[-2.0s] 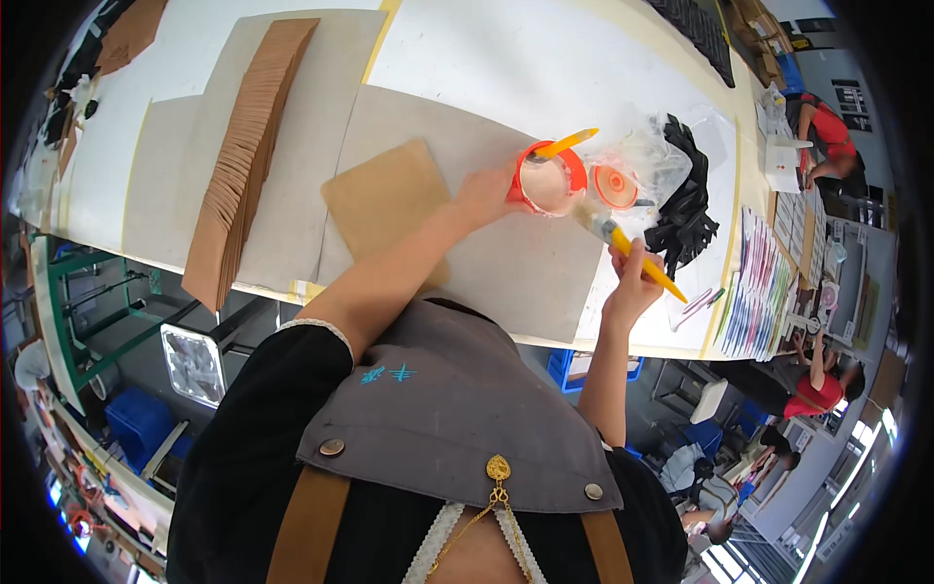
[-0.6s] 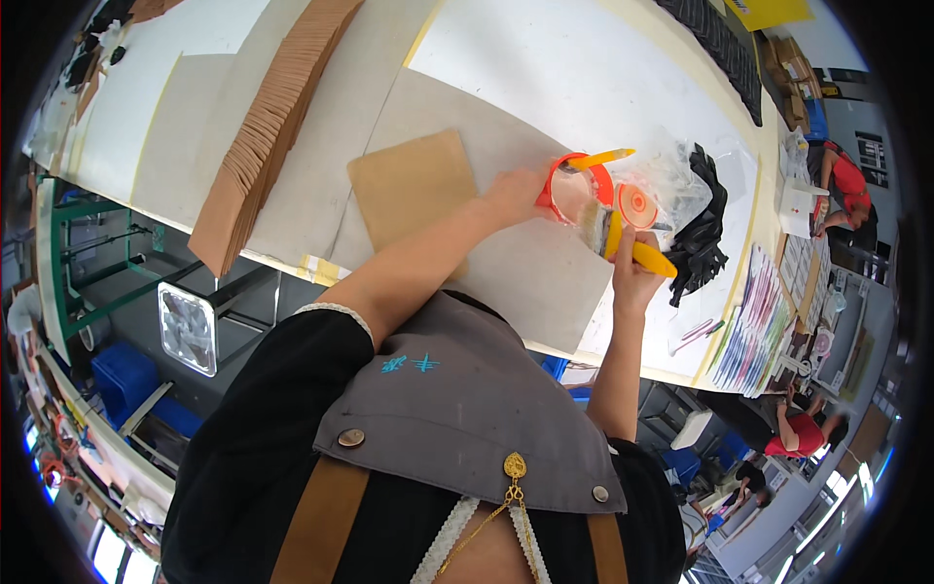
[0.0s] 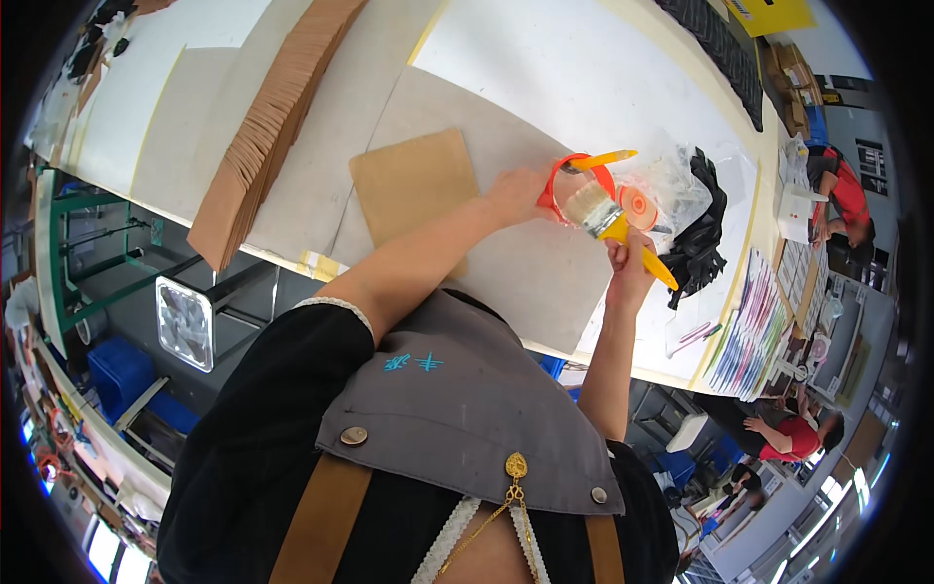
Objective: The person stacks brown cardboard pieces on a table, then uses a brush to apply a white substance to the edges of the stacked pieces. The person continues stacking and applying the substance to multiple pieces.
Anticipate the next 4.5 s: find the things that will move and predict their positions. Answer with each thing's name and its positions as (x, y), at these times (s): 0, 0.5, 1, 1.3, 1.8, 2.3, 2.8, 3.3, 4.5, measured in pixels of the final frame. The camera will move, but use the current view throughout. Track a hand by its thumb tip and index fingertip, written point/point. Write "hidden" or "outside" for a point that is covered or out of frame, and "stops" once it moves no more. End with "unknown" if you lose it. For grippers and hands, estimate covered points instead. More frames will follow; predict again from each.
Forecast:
wide paintbrush with yellow handle: (616, 228) (656, 254) (643, 232) (644, 273) (644, 275) (604, 134) (334, 18) (308, 7) outside
left hand: (559, 218)/(557, 168) (560, 222)/(555, 174) (559, 219)/(559, 170) (560, 220)/(560, 172) (496, 202)/(486, 202) (344, 221)/(331, 228) (313, 108)/(309, 85) (318, 110)/(313, 79) (318, 115)/(312, 83)
right hand: (636, 233)/(630, 236) (681, 256)/(667, 263) (649, 210)/(646, 236) (656, 257)/(651, 277) (647, 276)/(642, 270) (628, 138)/(619, 130) (330, 17)/(333, 14) (304, 0)/(311, 1) outside

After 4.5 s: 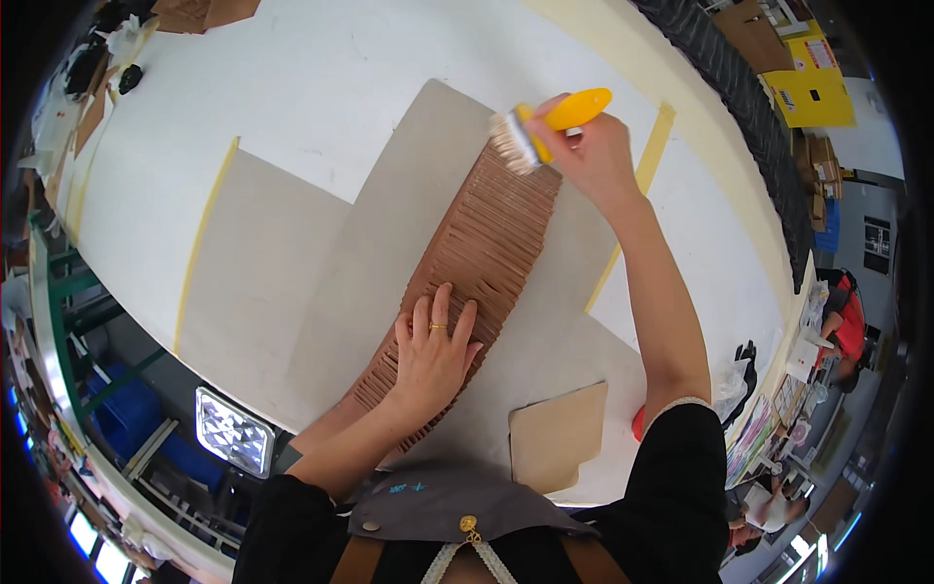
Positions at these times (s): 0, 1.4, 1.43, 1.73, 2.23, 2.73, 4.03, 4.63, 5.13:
wide paintbrush with yellow handle: (543, 130) (500, 241) (488, 276) (550, 253) (490, 274) (528, 224) (583, 248) (440, 351) (488, 253)
left hand: (472, 346)/(469, 303) (463, 369)/(463, 333) (462, 368)/(462, 332) (459, 366)/(460, 330) (461, 363)/(455, 327) (446, 384)/(438, 358) (426, 402)/(423, 372) (424, 412)/(417, 381) (428, 410)/(419, 372)
right hand: (541, 132)/(545, 128) (487, 210)/(498, 208) (493, 222)/(503, 220) (559, 223)/(570, 221) (505, 248)/(515, 238) (495, 221)/(511, 218) (551, 248)/(564, 249) (441, 348)/(451, 338) (489, 238)/(498, 230)

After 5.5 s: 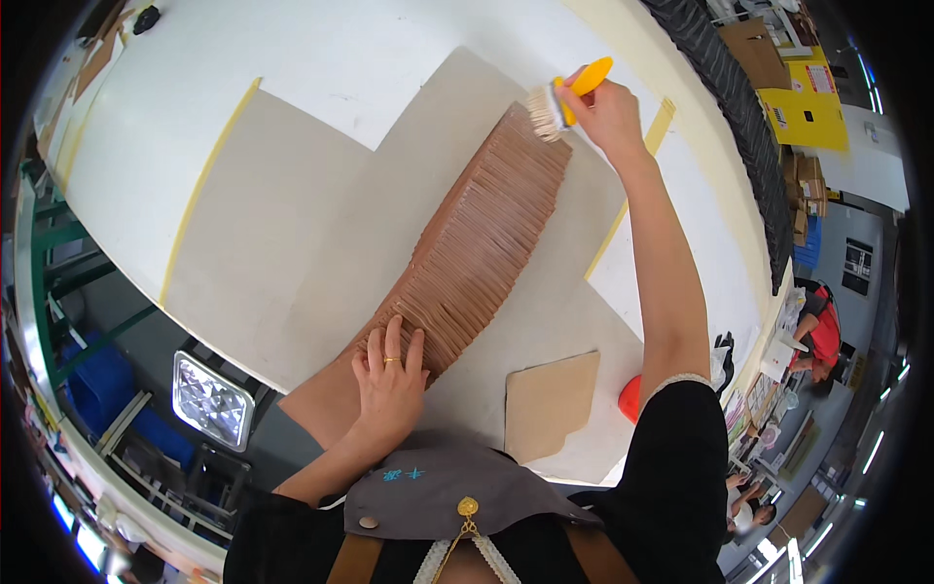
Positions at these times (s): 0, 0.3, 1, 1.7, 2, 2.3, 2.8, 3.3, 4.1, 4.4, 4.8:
wide paintbrush with yellow handle: (565, 99) (611, 147) (587, 165) (605, 196) (624, 220) (580, 263) (507, 316) (568, 286) (439, 277) (540, 253) (482, 253)
left hand: (422, 375)/(418, 331) (419, 378)/(415, 334) (418, 375)/(412, 331) (482, 302)/(481, 265) (481, 295)/(484, 259) (427, 343)/(432, 312) (425, 359)/(433, 329) (426, 358)/(434, 328) (432, 358)/(432, 329) (401, 375)/(392, 348) (391, 382)/(372, 356)
right hand: (556, 97)/(570, 99) (603, 129)/(609, 138) (583, 149)/(589, 156) (581, 185)/(592, 190) (610, 205)/(620, 211) (574, 269)/(581, 266) (509, 296)/(523, 296) (536, 292)/(543, 290) (452, 250)/(461, 240) (527, 256)/(535, 250) (436, 266)/(452, 263)

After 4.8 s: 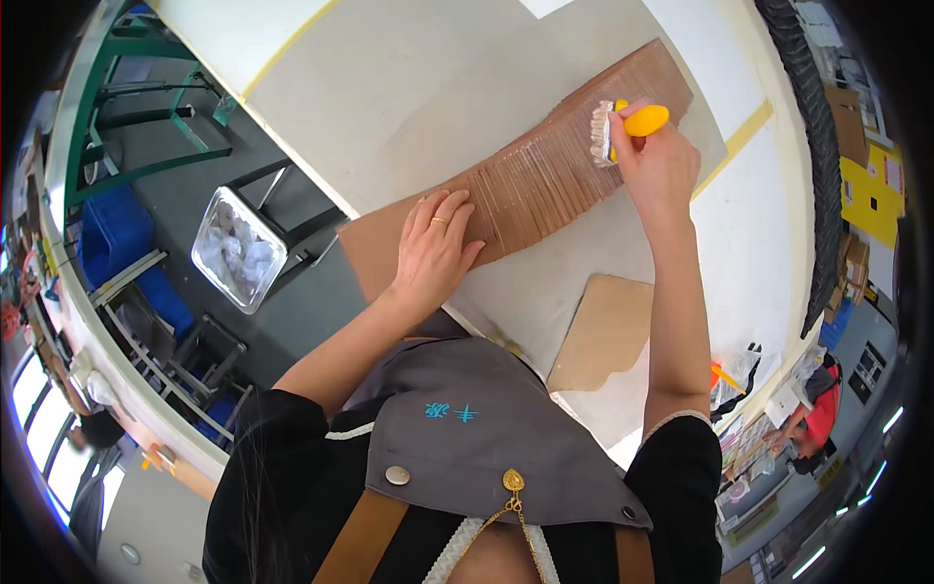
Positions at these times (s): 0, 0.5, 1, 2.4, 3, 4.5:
wide paintbrush with yellow handle: (625, 127) (542, 191) (653, 198) (663, 347) (648, 364) (539, 283)
tan cardboard sheet with notched corner: (606, 331) (606, 331) (606, 331) (606, 331) (528, 322) (418, 273)
left hand: (475, 243)/(470, 205) (479, 238)/(469, 202) (485, 242)/(475, 203) (458, 251)/(451, 249) (491, 264)/(498, 210) (422, 194)/(436, 188)
right hand: (580, 124)/(591, 129) (560, 170)/(575, 174) (619, 179)/(629, 188) (627, 326)/(645, 321) (612, 332)/(639, 343) (479, 271)/(502, 273)

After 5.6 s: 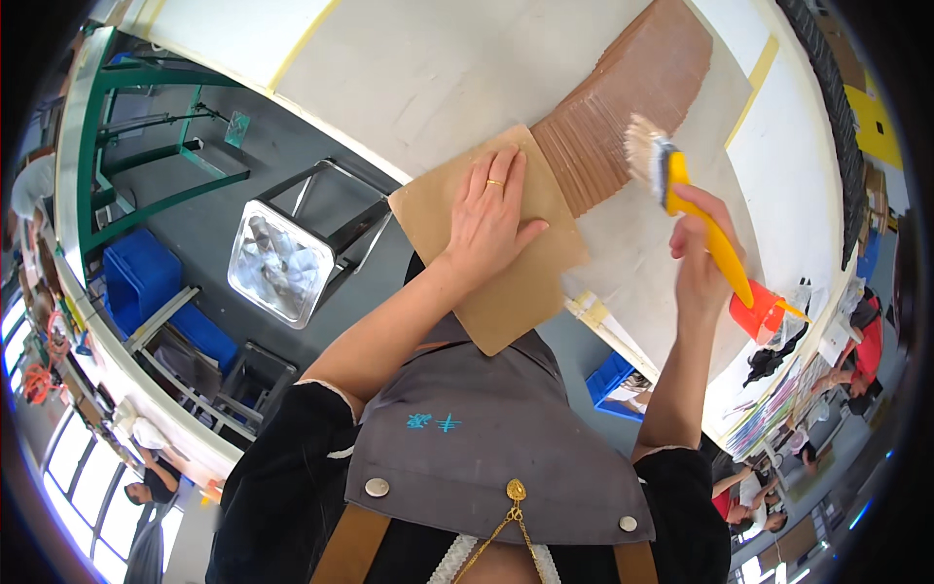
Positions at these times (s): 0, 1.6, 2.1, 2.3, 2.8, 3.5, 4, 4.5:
wide paintbrush with yellow handle: (680, 190) (611, 161) (621, 158) (588, 188) (558, 146) (671, 163) (605, 200) (687, 210)
left hand: (538, 224)/(520, 154) (543, 227)/(517, 151) (531, 226)/(517, 152) (530, 225)/(512, 147) (531, 223)/(503, 138) (526, 226)/(515, 151) stops
right hand: (683, 211)/(680, 197) (600, 160)/(601, 150) (607, 163)/(610, 152) (595, 180)/(597, 168) (566, 123)/(580, 130) (646, 157)/(652, 159) (628, 177)/(631, 176) (654, 213)/(662, 208)

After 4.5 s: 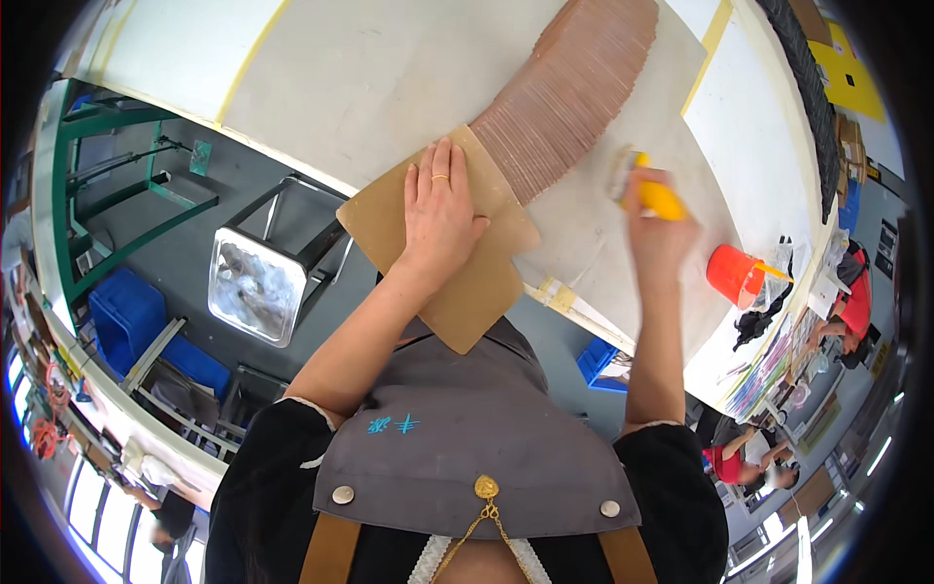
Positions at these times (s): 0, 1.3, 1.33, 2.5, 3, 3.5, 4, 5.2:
wide paintbrush with yellow handle: (644, 184) (526, 158) (545, 131) outside outside outside (684, 21) (734, 202)
left hand: (477, 219)/(455, 146) (472, 223)/(453, 149) (471, 221)/(453, 149) (470, 234)/(447, 160) (469, 240)/(451, 164) (473, 244)/(453, 167) (470, 242)/(449, 167) (458, 220)/(427, 136)
right hand: (609, 192)/(617, 186) (565, 109)/(569, 101) (563, 112)/(569, 104) outside outside outside (679, 8)/(683, 15) (747, 221)/(747, 215)

